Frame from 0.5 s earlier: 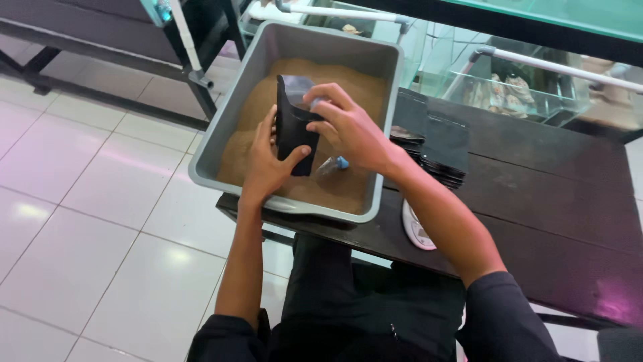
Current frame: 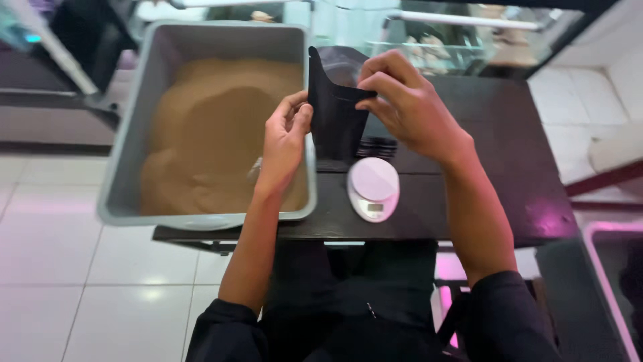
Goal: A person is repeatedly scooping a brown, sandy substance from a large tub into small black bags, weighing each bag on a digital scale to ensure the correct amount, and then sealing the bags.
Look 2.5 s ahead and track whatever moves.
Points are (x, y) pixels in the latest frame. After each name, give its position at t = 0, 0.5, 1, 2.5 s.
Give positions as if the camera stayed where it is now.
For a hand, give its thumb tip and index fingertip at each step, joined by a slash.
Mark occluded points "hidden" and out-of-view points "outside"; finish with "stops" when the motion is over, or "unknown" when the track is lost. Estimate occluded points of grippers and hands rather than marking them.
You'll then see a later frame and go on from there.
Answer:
open black stand-up pouch: (339, 105) (455, 171) (458, 201) (467, 201)
left hand: (308, 112)/(314, 99) (434, 164)/(435, 163) (439, 183)/(443, 180) (452, 191)/(460, 183)
right hand: (358, 104)/(366, 97) (478, 175)/(485, 169) (505, 213)/(531, 181) (477, 213)/(472, 193)

